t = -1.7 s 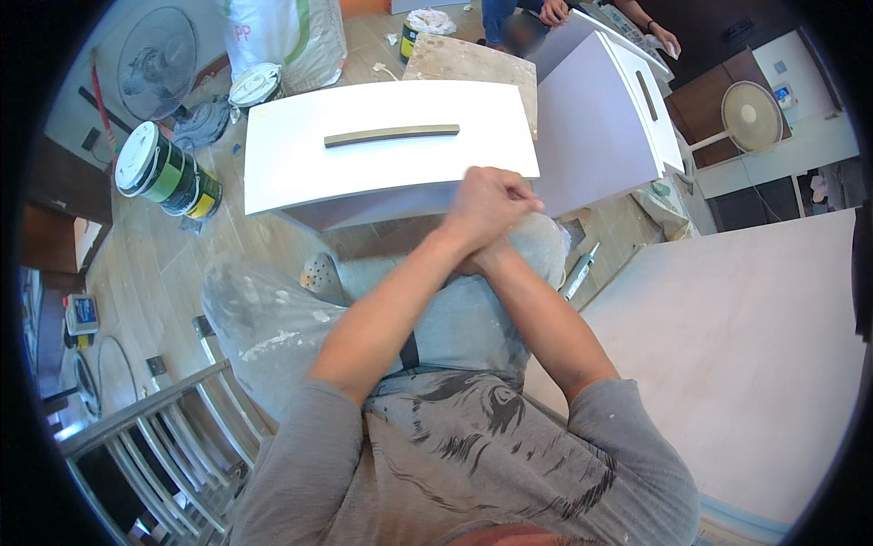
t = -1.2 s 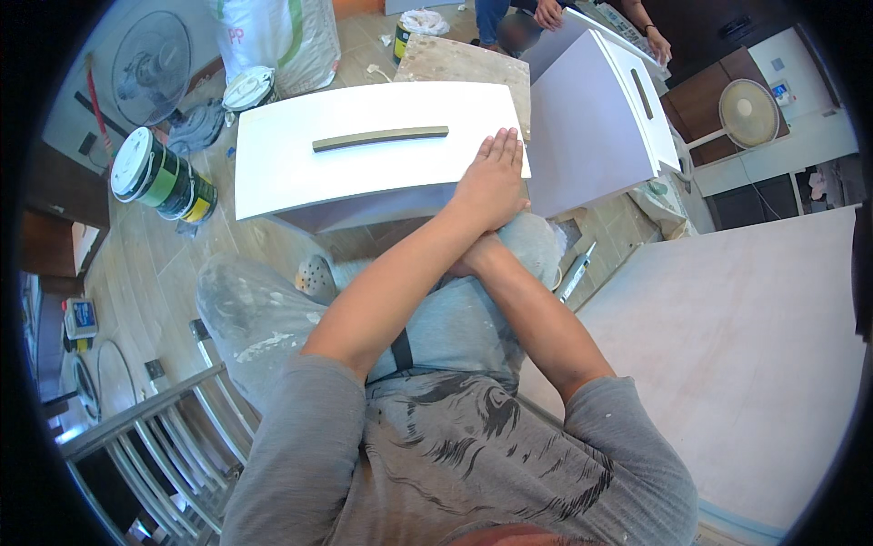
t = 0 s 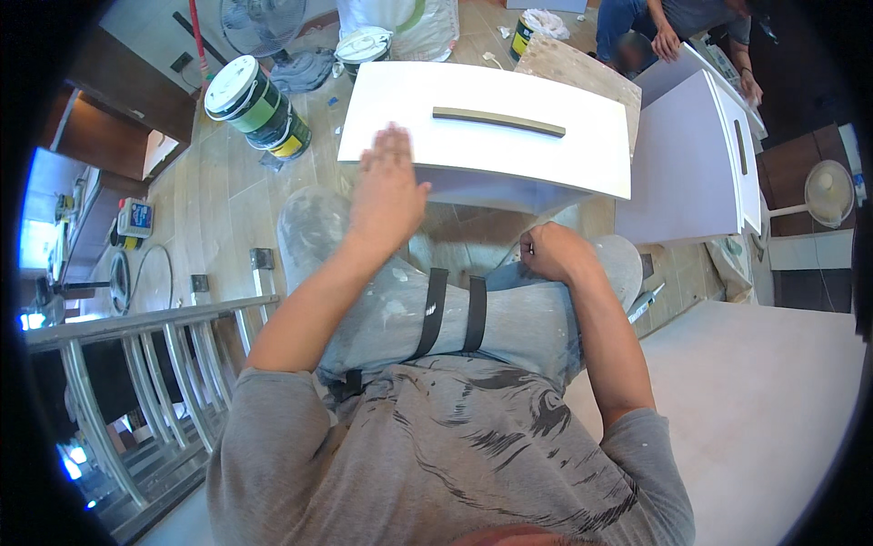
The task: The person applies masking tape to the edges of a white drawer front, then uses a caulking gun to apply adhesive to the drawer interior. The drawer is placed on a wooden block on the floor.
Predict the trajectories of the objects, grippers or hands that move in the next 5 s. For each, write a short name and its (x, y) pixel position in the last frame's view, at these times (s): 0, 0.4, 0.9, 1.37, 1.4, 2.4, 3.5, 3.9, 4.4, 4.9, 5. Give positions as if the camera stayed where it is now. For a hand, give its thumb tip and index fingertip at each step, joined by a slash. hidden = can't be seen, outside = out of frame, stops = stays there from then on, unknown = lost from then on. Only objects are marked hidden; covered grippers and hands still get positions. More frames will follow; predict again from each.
white drawer with brass handle: (487, 143) (487, 143) (487, 143) (487, 143) (487, 143) (494, 142) (479, 146) (477, 146) (476, 144) (548, 37) (577, 8)
left hand: (425, 184)/(418, 133) (434, 267)/(435, 248) (323, 230)/(290, 193) (315, 252)/(298, 226) (310, 243)/(294, 218) (351, 87)/(359, 98) (401, 133)/(424, 125) (386, 119)/(408, 114) (375, 114)/(398, 107) outside outside
right hand: (532, 256)/(531, 255) (535, 254)/(532, 255) (529, 249)/(518, 244) (585, 195)/(590, 207) (601, 187)/(604, 201) (636, 149)/(637, 147) (491, 208)/(493, 200) (545, 151)/(534, 137) (559, 142)/(542, 129) (656, 32)/(639, 17) (694, 5)/outside

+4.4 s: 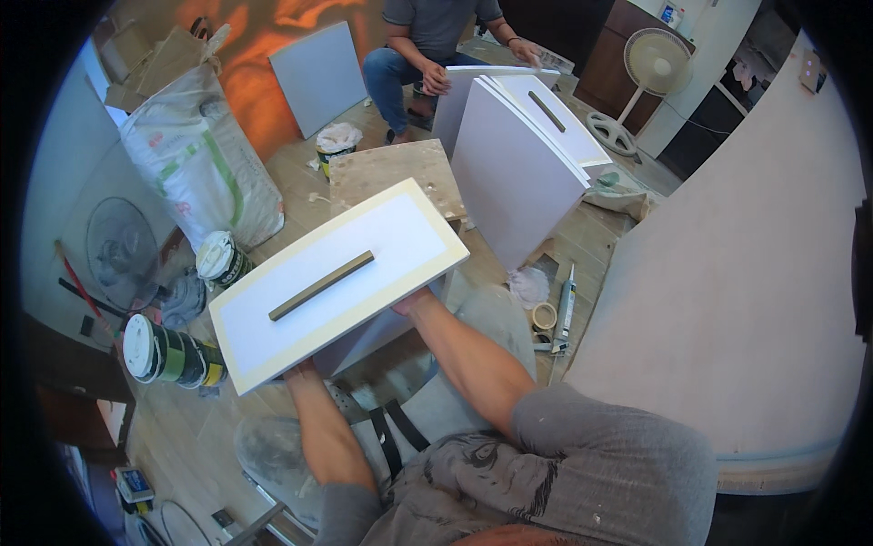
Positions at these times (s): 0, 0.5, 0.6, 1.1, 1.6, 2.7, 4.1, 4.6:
white drawer with brass handle: (341, 292) (310, 205) (311, 166) (375, 81) (384, 88) (383, 77) (403, 118) (395, 116)
left hand: (254, 320)/(268, 300) (129, 256)/(155, 202) (123, 194)/(152, 144) (255, 41)/(286, 26) (287, 40)/(312, 34) (307, 59)/(309, 46) (327, 169)/(322, 143) (252, 319)/(247, 313)
right hand: (396, 248)/(378, 246) (385, 120)/(371, 113) (398, 64)/(381, 59) (472, 18)/(457, 14) (476, 29)/(459, 26) (441, 44)/(438, 28) (483, 69)/(476, 49) (457, 74)/(453, 52)

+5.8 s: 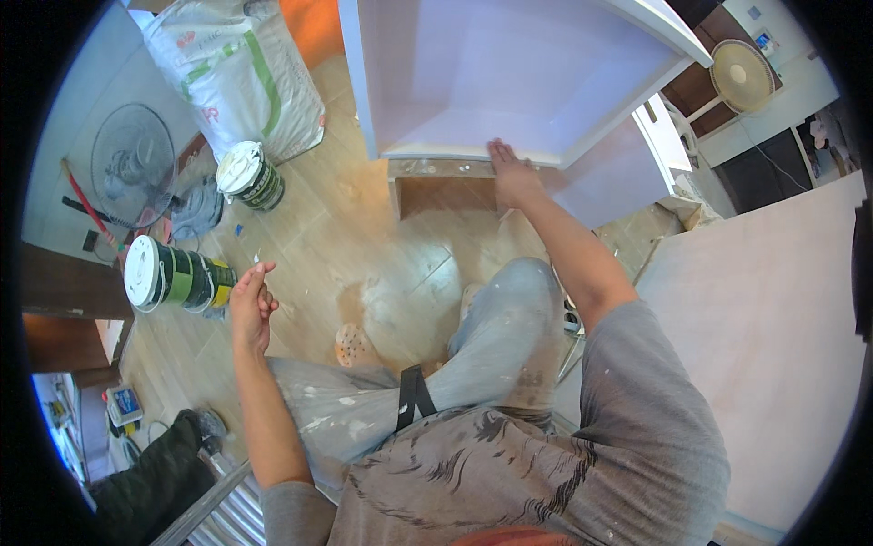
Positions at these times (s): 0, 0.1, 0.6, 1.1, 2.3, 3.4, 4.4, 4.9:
left hand: (259, 264)/(272, 265) (255, 268)/(268, 269) (251, 271)/(263, 271) (254, 271)/(266, 272) (263, 276)/(274, 278) (271, 271)/(281, 275) (272, 253)/(282, 252) (236, 340)/(260, 329)
right hand: (503, 182)/(493, 143) (516, 180)/(519, 144) (459, 185)/(441, 151) (463, 184)/(472, 141) (448, 172)/(467, 129) (393, 170)/(390, 123) (498, 184)/(505, 163) (482, 254)/(490, 255)

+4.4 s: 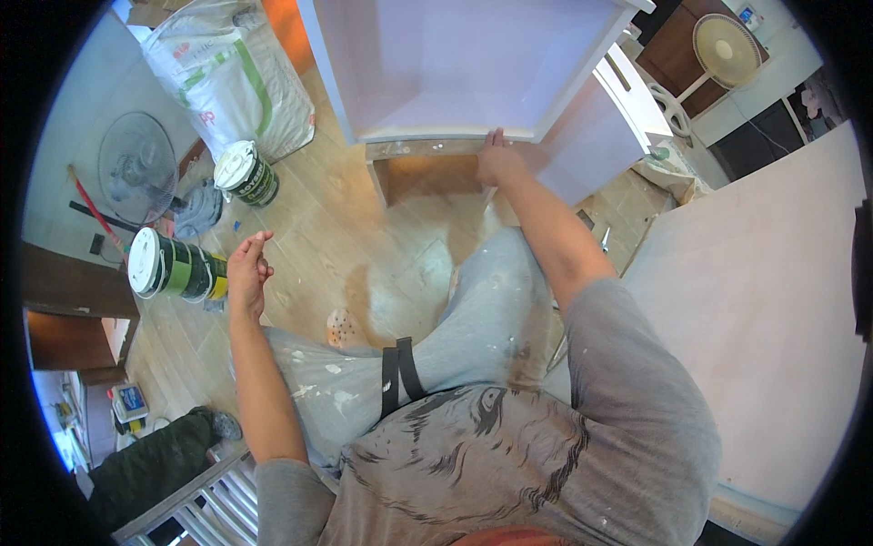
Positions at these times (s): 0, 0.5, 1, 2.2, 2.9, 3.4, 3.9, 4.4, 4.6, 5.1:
left hand: (259, 232)/(269, 233) (226, 318)/(250, 309) (215, 326)/(241, 317) (285, 334)/(265, 328) (314, 336)/(294, 312) (336, 326)/(324, 319) (416, 294)/(407, 278) (211, 354)/(250, 336) (212, 312)/(238, 311) (240, 289)/(238, 318)
right hand: (478, 165)/(485, 144) (450, 216)/(460, 219) (494, 280)/(498, 246) (555, 297)/(555, 291) (498, 268)/(477, 267) (509, 263)/(502, 237) (495, 266)/(493, 251) (491, 261)/(490, 248) (492, 268)/(490, 257) (554, 266)/(555, 260)

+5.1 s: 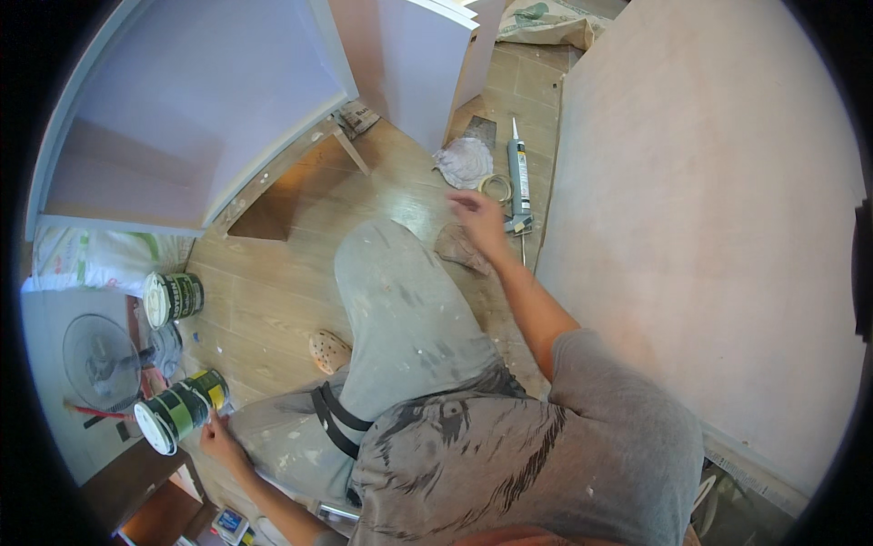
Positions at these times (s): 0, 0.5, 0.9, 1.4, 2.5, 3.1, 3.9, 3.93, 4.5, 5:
gray caulking gun with cartridge: (520, 184) (518, 180) (535, 191) (530, 190) (520, 174) (519, 183) (486, 139) (460, 140) (194, 531) (186, 531)
left hand: (211, 411)/(226, 431) (217, 451)/(236, 469) (226, 452)/(242, 469) (221, 444)/(237, 462) (215, 445)/(230, 465) (211, 439)/(226, 460) (275, 336)/(225, 233) (275, 335)/(220, 209) unknown
right hand: (456, 206)/(455, 198) (513, 233)/(528, 228) (533, 230)/(548, 230) (540, 230)/(543, 229) (515, 192)/(516, 192) (508, 215)/(528, 218) (493, 238)/(489, 198) (484, 250)/(473, 203) (470, 175)/(469, 166) (464, 176)/(475, 150)

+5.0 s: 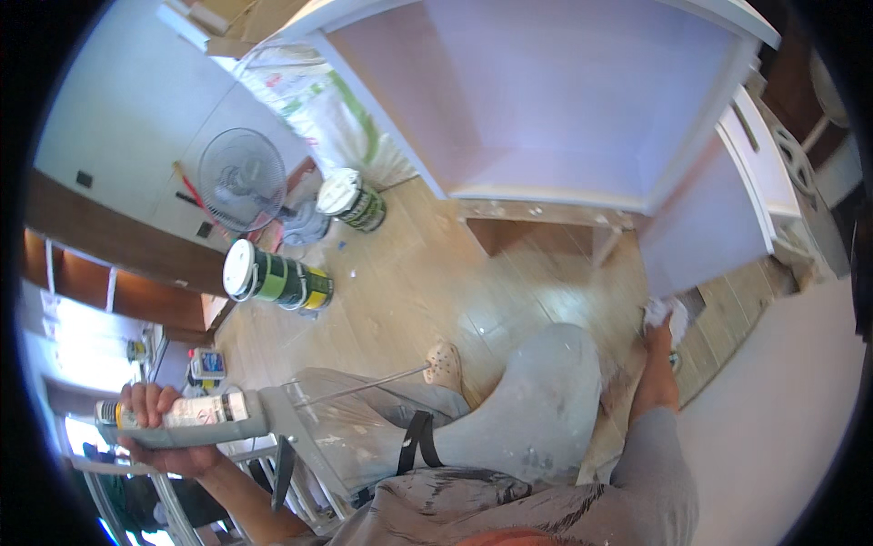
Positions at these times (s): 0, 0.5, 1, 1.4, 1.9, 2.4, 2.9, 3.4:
gray caulking gun with cartridge: (218, 416) (250, 374) (241, 386) (258, 411) (253, 424) (219, 445) (206, 452) (203, 468)
white rag: (664, 318) (660, 324) (627, 408) (627, 408) (627, 408) (627, 408) (627, 408) hidden
left hand: (127, 443)/(128, 411) (167, 392)/(174, 354) (160, 395)/(162, 356) (210, 409)/(207, 375) (194, 426)/(193, 391) (167, 456)/(161, 426) (165, 457)/(160, 431) (166, 475)/(159, 451)
right hand: (650, 325)/(672, 310) (661, 333)/(671, 332) (486, 459)/(388, 420) (429, 463)/(406, 483) (412, 481)/(362, 457) (355, 467)/(336, 413) (483, 404)/(424, 416) (495, 419)/(453, 422)

